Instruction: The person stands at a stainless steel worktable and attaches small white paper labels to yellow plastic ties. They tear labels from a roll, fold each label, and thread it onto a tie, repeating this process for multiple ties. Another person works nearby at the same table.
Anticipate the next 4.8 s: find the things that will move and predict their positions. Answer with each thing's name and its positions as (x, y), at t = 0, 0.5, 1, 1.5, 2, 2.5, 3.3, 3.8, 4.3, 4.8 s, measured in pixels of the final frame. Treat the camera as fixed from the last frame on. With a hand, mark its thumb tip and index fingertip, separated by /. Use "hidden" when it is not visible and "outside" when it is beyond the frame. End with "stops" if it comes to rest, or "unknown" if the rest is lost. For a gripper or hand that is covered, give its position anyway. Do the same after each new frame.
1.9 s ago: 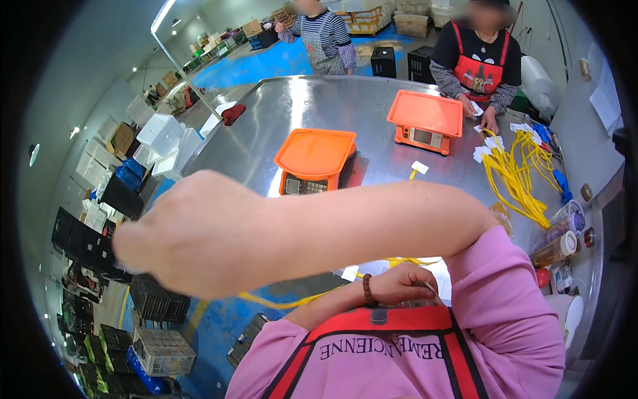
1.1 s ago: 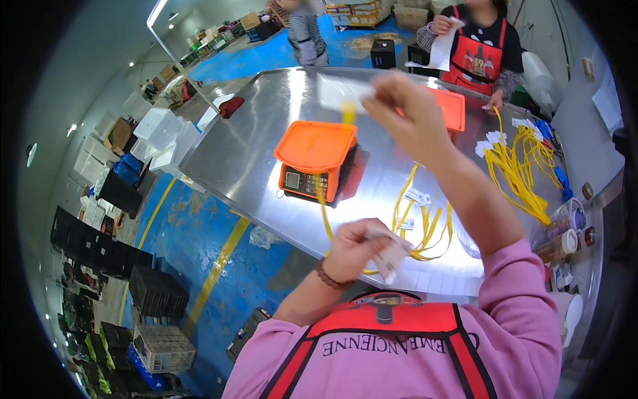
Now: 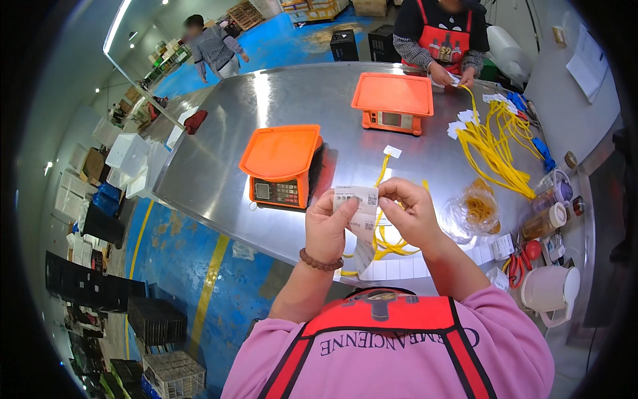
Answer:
long strip of white labels: (361, 221) (370, 229) (366, 231) (256, 323) (309, 341) (288, 335) (378, 257) (394, 214) (408, 225) (407, 229)
yellow tie with white tag: (379, 224) (387, 242) (397, 241) (525, 263) (410, 221) (392, 193) stops
yellow tie with white tag: (357, 252) (357, 252) (357, 252) (357, 252) (357, 252) (355, 213) (372, 190) stops
yellow tie with white tag: (351, 273) (351, 273) (351, 273) (351, 273) (351, 273) (351, 220) (386, 194) stops
yellow tie with white tag: hidden hidden hidden hidden hidden hidden hidden (466, 152) (462, 160) (430, 193)
left hand: (352, 200)/(356, 196) (360, 198)/(363, 192) (370, 204)/(371, 202) (182, 291)/(190, 309) (239, 340)/(242, 350) (239, 335)/(238, 335) (381, 233)/(383, 231) (387, 195)/(391, 191) (402, 208)/(406, 210) (401, 210)/(412, 208)
right hand: (379, 202)/(376, 193) (372, 193)/(372, 190) (382, 179)/(384, 180) (602, 231)/(595, 231) (389, 168)/(392, 155) (361, 217)/(361, 215) (398, 233)/(397, 224) (469, 162)/(472, 160) (466, 166)/(469, 166) (425, 217)/(427, 213)

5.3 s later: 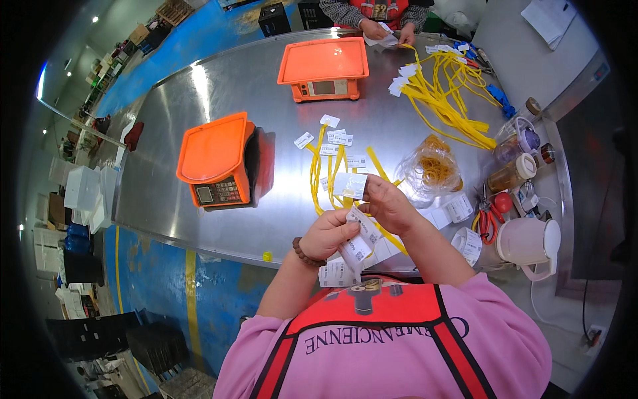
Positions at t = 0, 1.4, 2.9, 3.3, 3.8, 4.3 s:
long strip of white labels: (359, 242) (352, 212) (357, 234) (345, 224) (354, 223) (348, 216)
yellow tie with white tag: (349, 202) (364, 171) hidden hidden hidden (351, 171)
yellow tie with white tag: hidden hidden (341, 186) (352, 185) (354, 182) (349, 186)
left hand: (355, 224)/(367, 224) (351, 200)/(354, 195) (352, 211)/(354, 212) (333, 204)/(337, 192) (350, 204)/(356, 193) (339, 199)/(345, 190)
right hand: (369, 183)/(352, 185) (372, 152)/(373, 151) (352, 172)/(344, 174) (370, 179)/(367, 177) (371, 175)/(369, 174) (359, 189)/(356, 185)

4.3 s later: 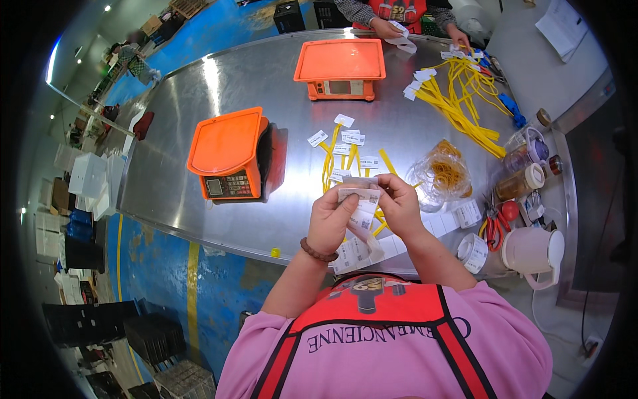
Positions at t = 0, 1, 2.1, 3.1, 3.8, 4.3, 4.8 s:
long strip of white labels: (363, 215) (364, 213) (355, 215) (366, 229) (360, 229) (368, 238) (365, 231)
yellow tie with white tag: (363, 186) (381, 209) (368, 170) stops
yellow tie with white tag: hidden hidden (437, 106) (371, 195) (370, 209) (373, 209) (383, 185)
left hand: (355, 197)/(360, 190) (358, 192)/(362, 186) (344, 204)/(348, 200) (360, 215)/(365, 208) (353, 205)/(355, 203) (364, 214)/(364, 211) (368, 219)/(368, 212)
right hand: (374, 189)/(371, 185) (381, 189)/(373, 184) (440, 107)/(444, 107) (382, 192)/(376, 189) (381, 213)/(376, 205) (377, 215)/(375, 207) (399, 165)/(397, 167)

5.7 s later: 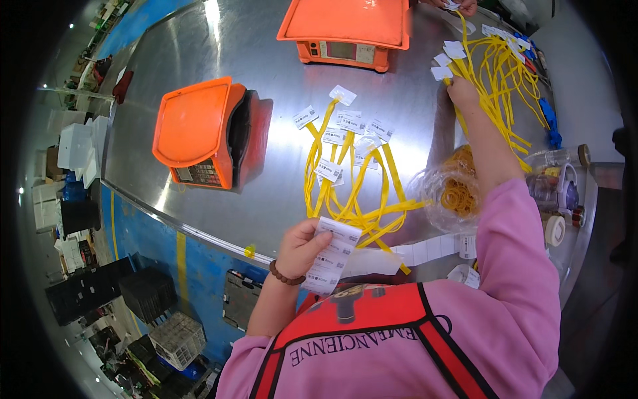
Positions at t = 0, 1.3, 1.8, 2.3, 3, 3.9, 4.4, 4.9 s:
long strip of white labels: (331, 257) (341, 307) (347, 305) (353, 293) (348, 296) (352, 294) (347, 273) (345, 250)
yellow tie with white tag: (455, 100) (361, 284) (368, 270) (372, 275) (363, 276) (389, 265) (359, 194) hidden
yellow tie with white tag: hidden hidden hidden hidden hidden hidden (458, 97) (398, 153)
left hand: (329, 235)/(334, 226) (341, 284)/(351, 266) (343, 280)/(351, 264) (355, 270)/(366, 261) (347, 261)/(358, 247) (357, 283)/(363, 270) (341, 258)/(349, 247) (334, 209)/(346, 197)
right hand: (452, 84)/(455, 83) (374, 282)/(372, 272) (390, 263)/(387, 250) (399, 261)/(400, 253) (385, 267)/(376, 254) (421, 230)/(421, 224) (453, 112)/(464, 107) (385, 184)/(388, 181)

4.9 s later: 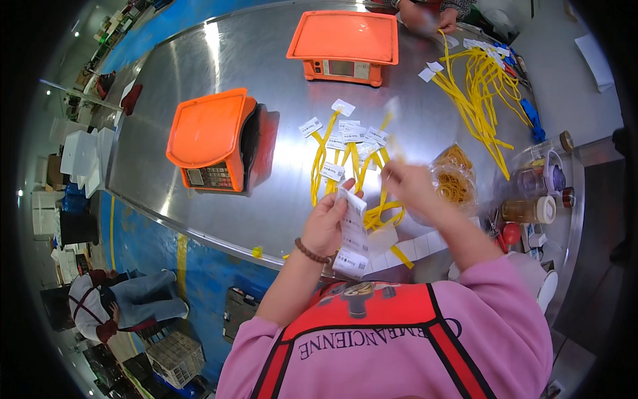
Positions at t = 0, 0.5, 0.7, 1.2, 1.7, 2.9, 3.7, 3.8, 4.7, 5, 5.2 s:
long strip of white labels: (353, 234) (359, 265) (345, 259) (352, 269) (355, 268) (362, 270) (358, 243) (360, 245) (354, 271) (352, 270) (351, 263)
yellow tie with white tag: (395, 150) (355, 220) (365, 212) (373, 218) (372, 241) (375, 201) (375, 201) (375, 201) hidden hidden hidden
yellow tie with white tag: hidden hidden hidden hidden (463, 113) (463, 113) (427, 168) (429, 165) (364, 239) (370, 232) (367, 225)
left hand: (342, 196)/(352, 187) (355, 249)/(355, 246) (335, 235)/(331, 234) (348, 253)/(355, 242) (354, 246)/(359, 235) (356, 248)/(363, 239) (352, 231)/(356, 223) (352, 233)/(357, 224) (350, 250)/(357, 239) (348, 252)/(353, 241) (345, 246)/(348, 237)
right hand: (385, 177)/(387, 175) (376, 213)/(370, 205) (384, 206)/(380, 200) (393, 219)/(393, 213) (385, 247)/(379, 236) (376, 151)/(380, 142) (436, 166)/(433, 163) (435, 163)/(433, 160) (381, 230)/(369, 222) (386, 227)/(380, 223) (387, 224)/(382, 220)

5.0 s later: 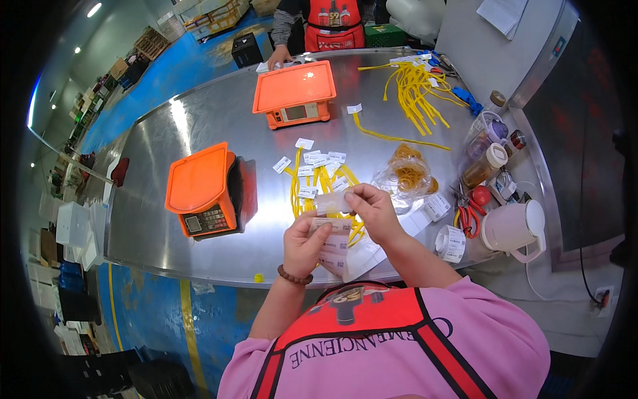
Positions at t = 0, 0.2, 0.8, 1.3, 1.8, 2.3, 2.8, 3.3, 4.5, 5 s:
long strip of white labels: (335, 244) (331, 236) (333, 236) (337, 234) (337, 235) (344, 247) (315, 231) (310, 211) (332, 237) (331, 233)
yellow tie with white tag: (337, 203) (334, 202) (334, 213) (337, 211) (338, 214) (355, 182) (347, 193) (347, 193) hidden hidden
yellow tie with white tag: (394, 139) (394, 139) (394, 139) (394, 139) (394, 139) (394, 139) (379, 134) (337, 236) (341, 213) (338, 221)
left hand: (327, 228)/(328, 220) (322, 222)/(323, 216) (322, 215)/(323, 212) (327, 215)/(327, 211) (327, 215)/(328, 210) (342, 245)/(344, 234) (309, 223)/(310, 213) (304, 210)/(311, 197) (316, 224)/(320, 223) (317, 219)/(321, 217)
right hand: (348, 197)/(344, 198) (349, 197)/(346, 198) (347, 209)/(338, 207) (351, 203)/(344, 201) (352, 209)/(344, 207) (353, 163)/(352, 161) (369, 131)/(373, 130) (336, 234)/(335, 233) (334, 225)/(334, 218) (338, 234)/(331, 225)

